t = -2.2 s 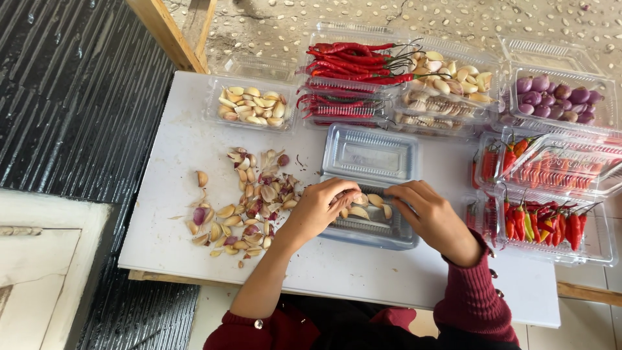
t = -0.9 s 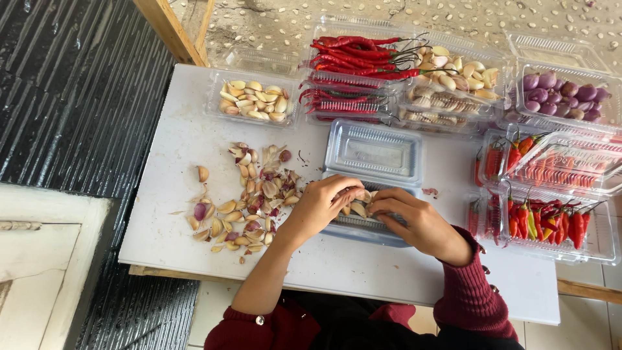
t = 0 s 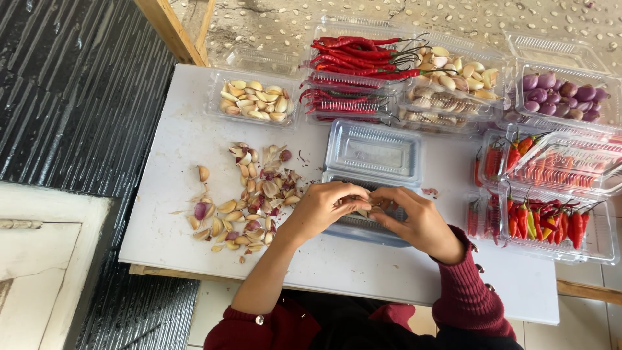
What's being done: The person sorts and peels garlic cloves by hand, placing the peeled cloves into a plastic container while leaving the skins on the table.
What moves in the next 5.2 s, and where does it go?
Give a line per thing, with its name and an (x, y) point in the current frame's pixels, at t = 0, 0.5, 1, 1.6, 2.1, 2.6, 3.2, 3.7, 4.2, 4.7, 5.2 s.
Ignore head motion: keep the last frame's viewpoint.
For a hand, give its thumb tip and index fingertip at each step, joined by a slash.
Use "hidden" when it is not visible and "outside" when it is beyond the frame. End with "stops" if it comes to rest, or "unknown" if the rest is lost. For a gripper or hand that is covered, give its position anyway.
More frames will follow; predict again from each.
left hand: (366, 206)/(370, 195) (370, 211)/(364, 207) (369, 204)/(362, 204) (334, 195)/(356, 183) (347, 191)/(370, 171) (366, 219)/(382, 199) (348, 213)/(370, 204) (349, 198)/(368, 195) (320, 172)/(336, 166) (245, 166)/(243, 157) (253, 173)/(249, 155)
right hand: (374, 215)/(372, 197) (375, 211)/(371, 203) (371, 220)/(370, 216) (367, 220)/(359, 218) (373, 204)/(367, 186) (384, 198)/(379, 182) (379, 220)/(375, 215) (382, 213)/(380, 207) (382, 210)/(379, 205) (365, 210)/(362, 205) (303, 201)/(296, 198)

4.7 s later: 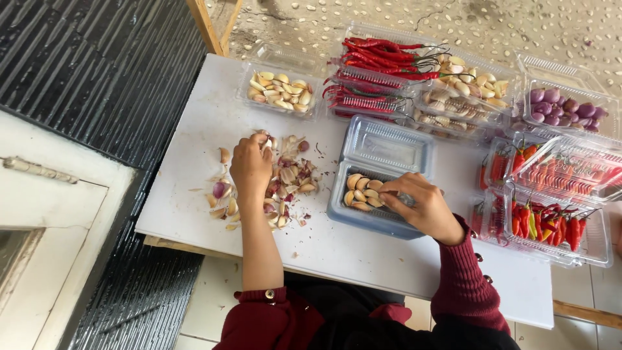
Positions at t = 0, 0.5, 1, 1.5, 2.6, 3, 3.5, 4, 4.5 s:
bunch of garlic cloves: (265, 143) (271, 145) (270, 143) (275, 148) (292, 148) (307, 155) (316, 149) stops
garlic clove: (307, 188) (307, 188) (301, 181) (293, 178) (418, 182) (422, 183) (415, 195) (418, 198) (410, 199)
left hand: (267, 151)/(265, 142) (273, 159)/(270, 142) (265, 148)/(267, 139) (280, 159)/(274, 150) (294, 137)/(302, 138) (312, 143)/(315, 139) (316, 142)/(325, 137) stops
right hand: (382, 196)/(379, 191) (321, 187)/(315, 183) (313, 187)/(301, 184) (305, 185)/(299, 186) (425, 179)/(412, 172) (423, 191)/(416, 178) (420, 191)/(412, 180) (410, 199)/(403, 188) (410, 204)/(408, 200)

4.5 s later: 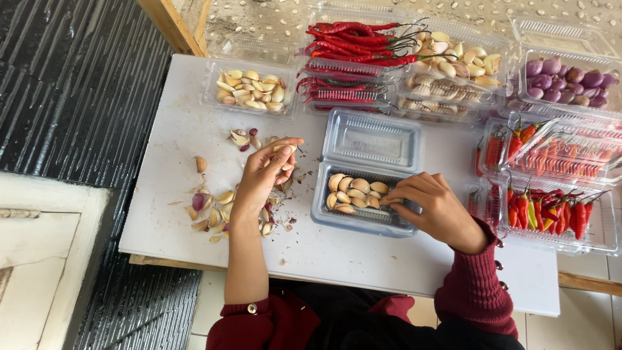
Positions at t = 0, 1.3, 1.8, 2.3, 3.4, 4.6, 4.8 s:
bunch of garlic cloves: (288, 157) (370, 205) (363, 196) (366, 201) (349, 191) (360, 204) (360, 207)
left hand: (287, 149)/(299, 140) (373, 212)/(382, 205) (366, 189)/(380, 183) (367, 194)/(383, 196) (336, 197)/(368, 177) (366, 208)/(381, 197) (366, 211)/(379, 200)
right hand: (393, 204)/(390, 201) (384, 210)/(381, 183) (393, 209)/(387, 198) (394, 195)/(387, 190) (379, 215)/(373, 214) (382, 221)/(379, 216) (382, 221)/(377, 219)

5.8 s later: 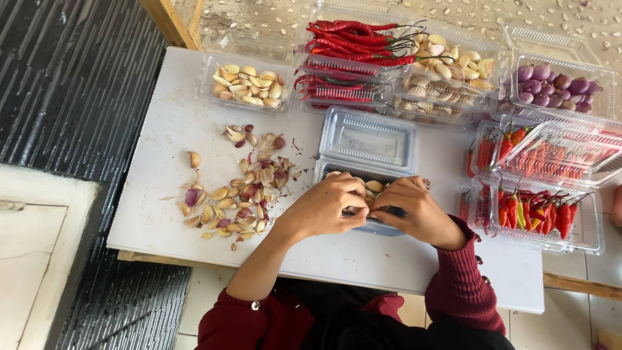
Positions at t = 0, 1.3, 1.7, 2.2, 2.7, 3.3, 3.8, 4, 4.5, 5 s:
handful of pale garlic cloves: (235, 134) (247, 138) (245, 142) (241, 146) (244, 152) (262, 146) (275, 151) (277, 156) (329, 169) (340, 176)
garlic clove: hidden hidden hidden hidden hidden (274, 145) (286, 148) (313, 150) (412, 166) (397, 209)
left hand: (369, 214)/(359, 216) (247, 149)/(248, 140) (244, 148)/(244, 143) (244, 140)/(241, 144) (248, 142)/(247, 155) (268, 128)/(270, 149) (280, 133)/(288, 156) (275, 134)/(295, 143) (333, 166)/(350, 148) (348, 175)/(361, 162)
right hand: (374, 214)/(374, 209) (271, 142)/(257, 136) (272, 148)/(268, 145) (270, 153)/(275, 147) (268, 163)/(274, 155) (276, 153)/(286, 148) (281, 155)/(296, 156) (309, 154)/(317, 162) (403, 174)/(396, 163) (397, 213)/(385, 199)

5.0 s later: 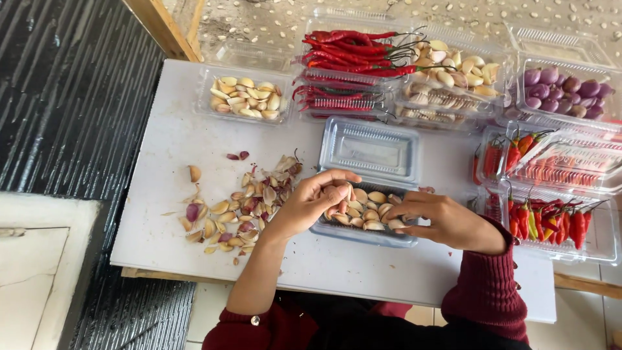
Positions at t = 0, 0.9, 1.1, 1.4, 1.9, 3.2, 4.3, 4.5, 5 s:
handful of pale garlic cloves: (336, 193) (336, 196) (336, 197) (336, 197) (338, 201) (348, 196) (354, 198) (353, 202) (354, 206)
garlic clove: (397, 225) (388, 228) (384, 221) (384, 224) (390, 219) (384, 227) hidden hidden hidden
left hand: (344, 193)/(358, 178) (347, 195)/(361, 183) (346, 196)/(360, 184) (347, 196)/(361, 185) (356, 210)/(364, 182) (342, 201)/(364, 175) (345, 201)/(366, 189) (343, 205)/(366, 186) (338, 216)/(348, 203)
right hand: (397, 229)/(383, 214) (394, 229)/(381, 216) (392, 226)/(378, 218) (387, 221)/(376, 213) (386, 215)/(378, 202) (379, 205)/(375, 202) stops

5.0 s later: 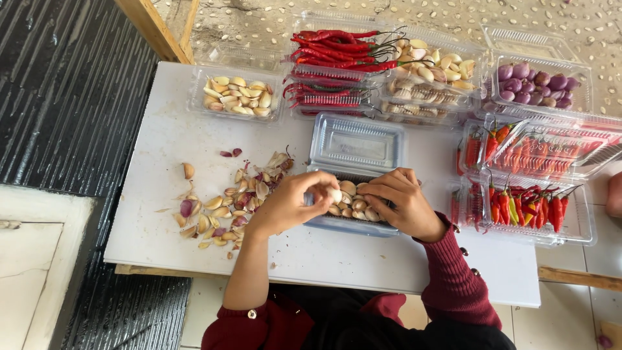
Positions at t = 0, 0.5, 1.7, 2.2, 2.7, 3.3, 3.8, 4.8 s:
left hand: (328, 203)/(338, 191) (330, 213)/(337, 206) (328, 202)/(339, 193) (331, 193)/(341, 193) (332, 190)/(342, 190) (333, 184)/(343, 182) (334, 182)/(343, 182) (291, 172)/(301, 165)

